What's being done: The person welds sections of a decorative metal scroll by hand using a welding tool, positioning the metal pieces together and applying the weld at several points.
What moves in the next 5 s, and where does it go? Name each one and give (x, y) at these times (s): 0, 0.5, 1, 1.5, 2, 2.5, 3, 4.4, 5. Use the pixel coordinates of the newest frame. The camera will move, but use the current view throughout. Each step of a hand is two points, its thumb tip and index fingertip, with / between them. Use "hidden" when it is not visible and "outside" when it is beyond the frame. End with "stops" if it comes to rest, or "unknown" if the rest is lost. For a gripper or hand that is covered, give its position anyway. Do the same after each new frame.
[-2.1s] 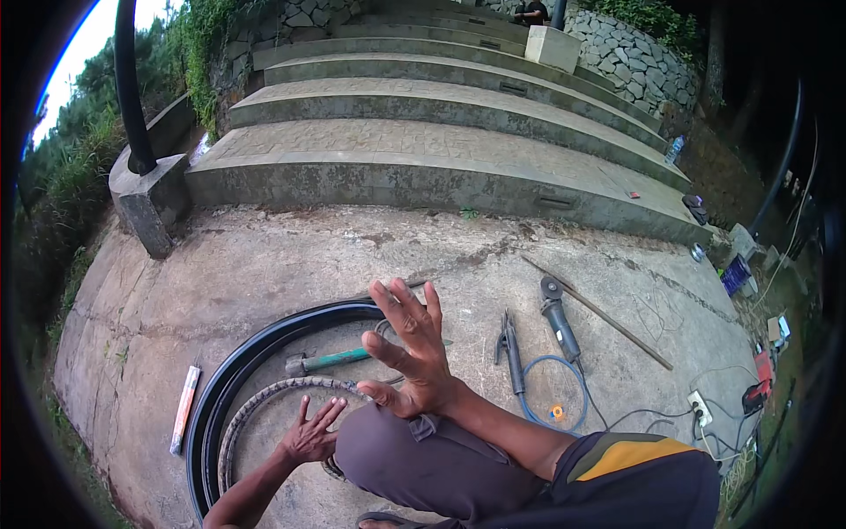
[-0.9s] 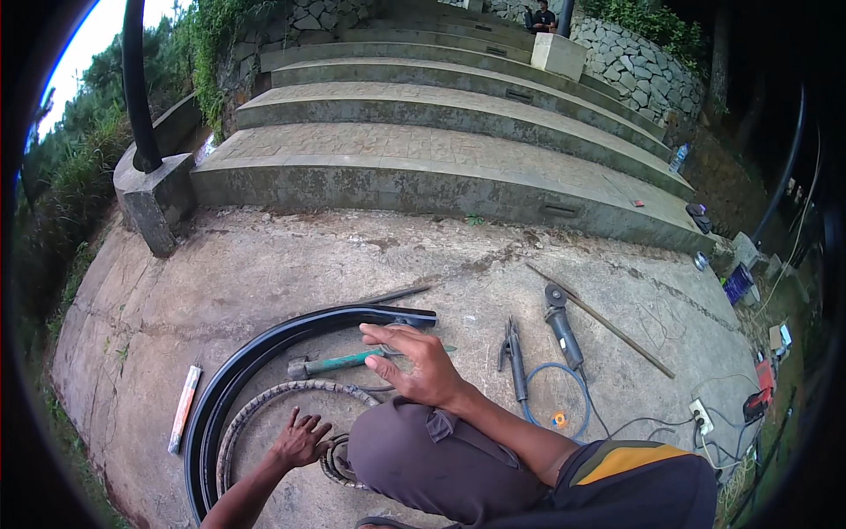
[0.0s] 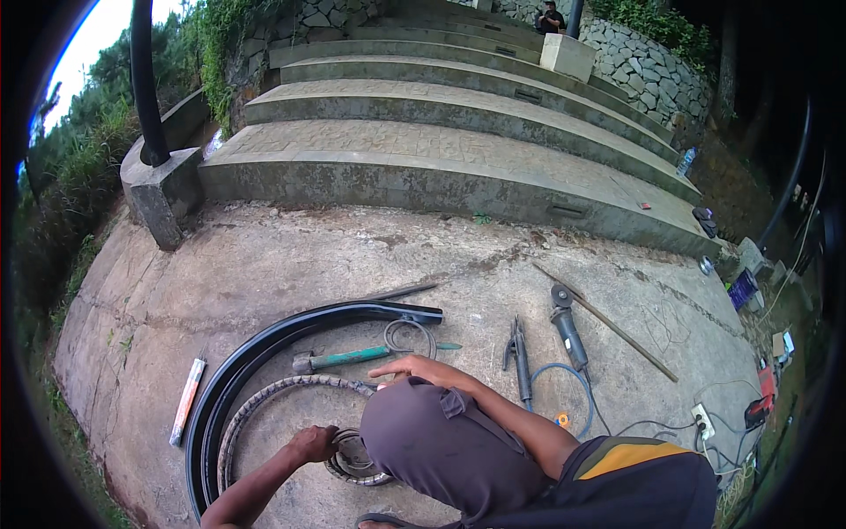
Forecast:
notched silver metal spiral scroll: (293, 382) (293, 382) (293, 382) (293, 382) (293, 382) (319, 465) (321, 466) (254, 407) (261, 396)
left hand: (340, 447)/(334, 433) (346, 445)/(336, 430) (219, 459)/(201, 440) (334, 521)/(312, 512) (352, 486)/(331, 479) (347, 472)/(325, 462) (350, 477)/(328, 465) outside outside
right hand: (385, 388)/(367, 372) (386, 395)/(374, 382) (381, 416)/(373, 396) (373, 409)/(365, 394) (382, 427)/(369, 414) (362, 434)/(354, 424) (365, 432)/(358, 427) (370, 434)/(356, 425) (373, 439)/(358, 428)

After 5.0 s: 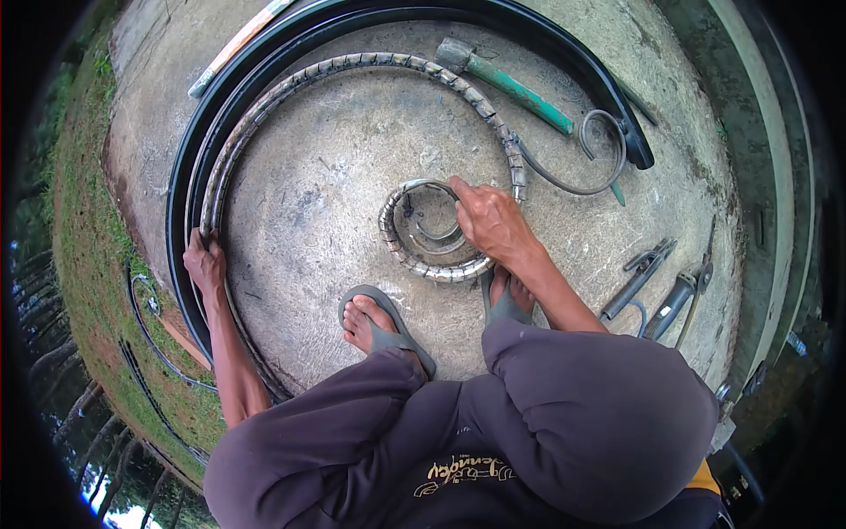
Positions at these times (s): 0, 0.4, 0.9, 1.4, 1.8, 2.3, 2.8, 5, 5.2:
notched silver metal spiral scroll: (357, 61) (346, 63) (351, 62) (354, 59) (354, 60) (339, 61) stops
left hand: (210, 231)/(204, 235) (213, 239)/(206, 239) (214, 283)/(210, 292) (217, 282)/(213, 288) (216, 281)/(211, 287) (359, 256)/(334, 230) (282, 257)/(247, 241) (225, 325)/(212, 319) (224, 325)/(210, 320)
right hand: (460, 208)/(454, 181) (499, 175)/(511, 146) (559, 191)/(560, 176) (565, 190)/(564, 181) (562, 190)/(564, 180) (516, 208)/(530, 168) (521, 184)/(549, 151) (520, 193)/(530, 196) (516, 193)/(528, 197)

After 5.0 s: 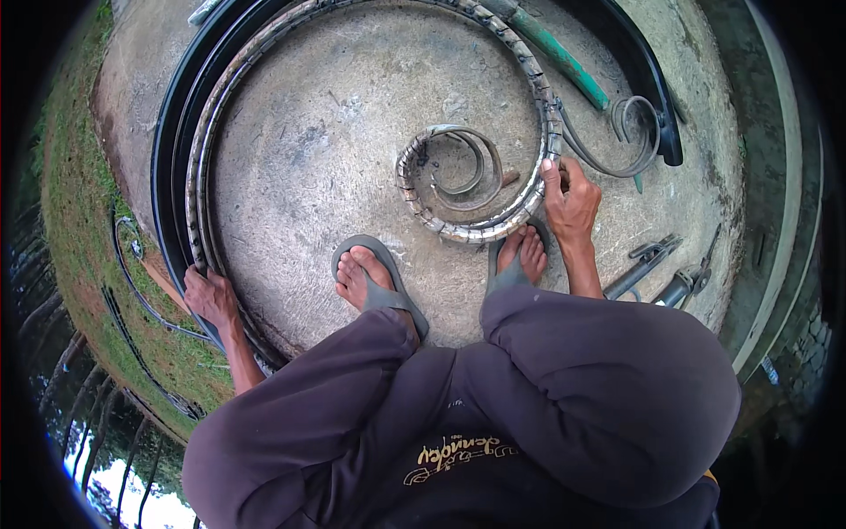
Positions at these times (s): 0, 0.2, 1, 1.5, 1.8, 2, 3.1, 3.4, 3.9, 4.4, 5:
notched silver metal spiral scroll: (357, 3) outside outside outside outside (355, 1) (302, 21) (302, 21) (301, 31) (305, 29) (321, 19)
left hand: (208, 273)/(194, 267) (207, 273)/(193, 267) (205, 275)/(192, 271) (211, 249)/(190, 237) (346, 191)/(331, 157) (402, 184)/(386, 147) (216, 210)/(181, 195) (239, 302)/(187, 304) (270, 355)/(238, 354) (269, 360)/(235, 357) (265, 362)/(233, 361)
right hand: (545, 160)/(552, 165) (541, 160)/(550, 166) (538, 162)/(548, 172) (553, 162)/(555, 165) (555, 166)/(560, 162) (555, 164)/(562, 156) (588, 154)/(604, 132) (591, 182)/(602, 151) (596, 180)/(599, 169) stops

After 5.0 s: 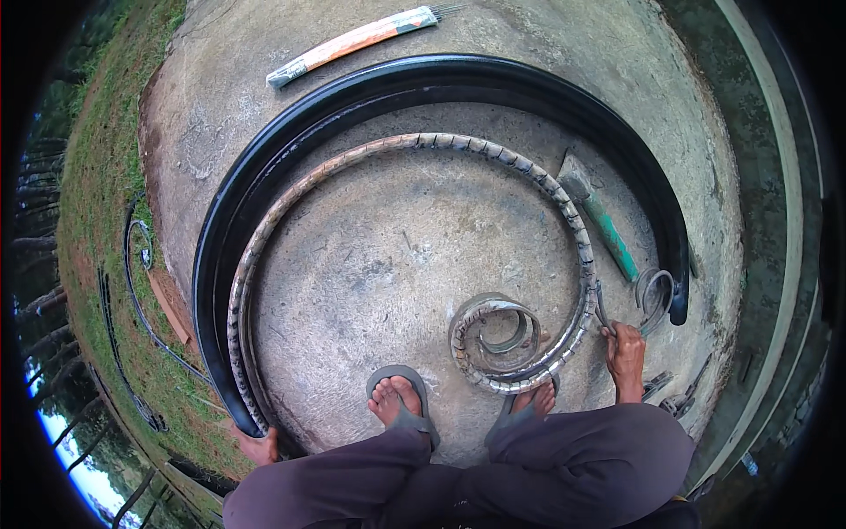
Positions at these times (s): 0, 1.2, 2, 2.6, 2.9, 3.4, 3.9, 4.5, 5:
notched silver metal spiral scroll: (412, 140) (478, 143) (455, 150) (469, 329) (475, 323) (467, 321) (455, 304) stops
left hand: (268, 430)/(235, 418) (256, 407)/(225, 397) (430, 345)/(420, 331) (478, 370)/(478, 371) (486, 380)/(487, 376) (480, 373)/(477, 370) (467, 357)/(458, 355) (459, 362)/(447, 366) (451, 351)/(438, 337)
right hand: (608, 332)/(613, 324) (600, 332)/(604, 324) (583, 343)/(594, 329) (545, 346)/(550, 333) (543, 340)/(547, 328) (535, 319)/(553, 292) (521, 305)/(528, 296) (509, 303)/(515, 296) (518, 312)/(525, 299)

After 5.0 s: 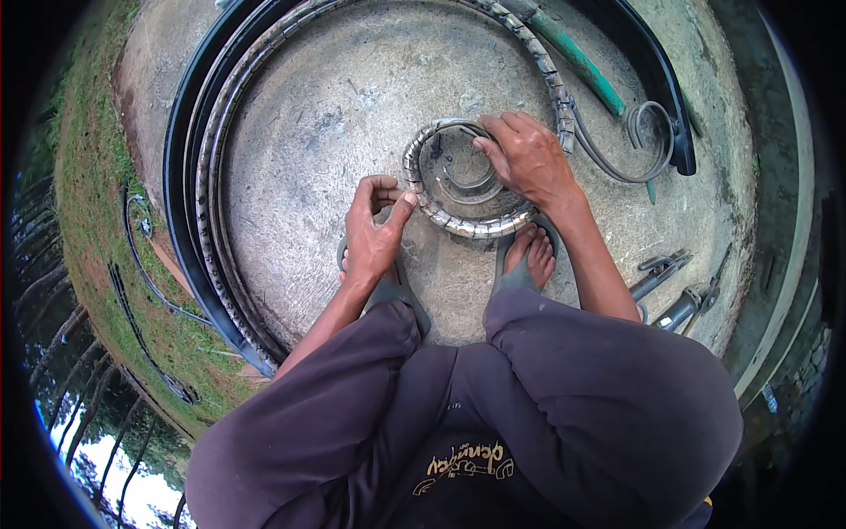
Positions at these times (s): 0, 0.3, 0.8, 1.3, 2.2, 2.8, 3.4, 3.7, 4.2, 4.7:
notched silver metal spiral scroll: (414, 149) outside outside outside outside outside outside outside outside (287, 25)
left hand: (415, 197)/(402, 188) (370, 170)/(351, 150) (419, 193)/(394, 138) (477, 208)/(487, 126) (383, 103)/(362, 75) (275, 75)/(258, 31) (217, 195)/(205, 193) (213, 205)/(206, 211) (211, 203)/(202, 204) (294, 182)/(265, 154)
right hand: (482, 141)/(489, 128) (570, 149)/(576, 135) (557, 193)/(562, 186) (533, 193)/(534, 195) (582, 189)/(588, 178) (594, 274)/(605, 265) (594, 170)/(609, 141) (585, 163)/(592, 158) (586, 165)/(587, 160) (654, 250)/(673, 243)

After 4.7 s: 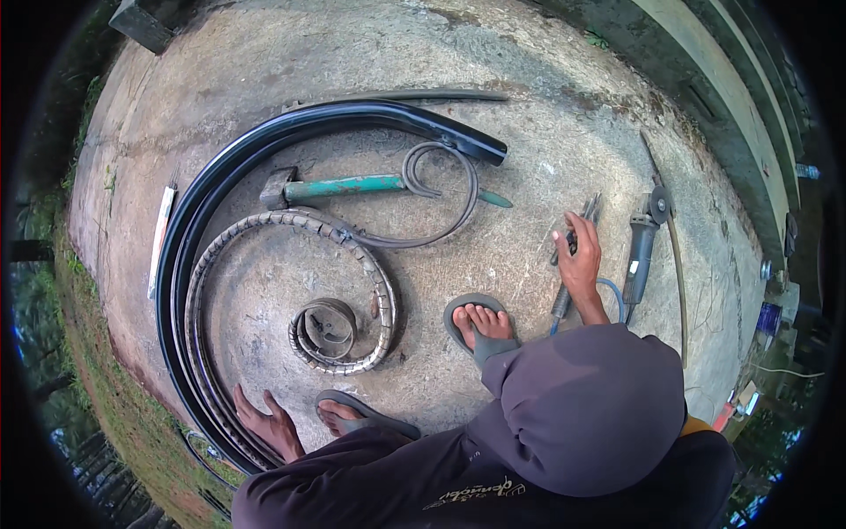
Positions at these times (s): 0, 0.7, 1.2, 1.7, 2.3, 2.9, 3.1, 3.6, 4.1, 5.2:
left hand: (264, 394)/(238, 387) (379, 435)/(368, 425) (398, 394)/(389, 379) (428, 377)/(414, 363) (426, 369)/(418, 361) (407, 371)/(390, 376) (431, 372)/(418, 361) (425, 394)/(416, 384) (417, 401)/(410, 391) (283, 388)/(274, 373)
right hand: (551, 234)/(562, 211) (505, 257)/(501, 241) (552, 259)/(549, 245) (508, 237)/(499, 222) (448, 293)/(432, 284) (455, 347)/(438, 344) (467, 333)/(456, 329) (467, 345)/(459, 342) (451, 354)/(445, 347) (445, 347)/(444, 337)

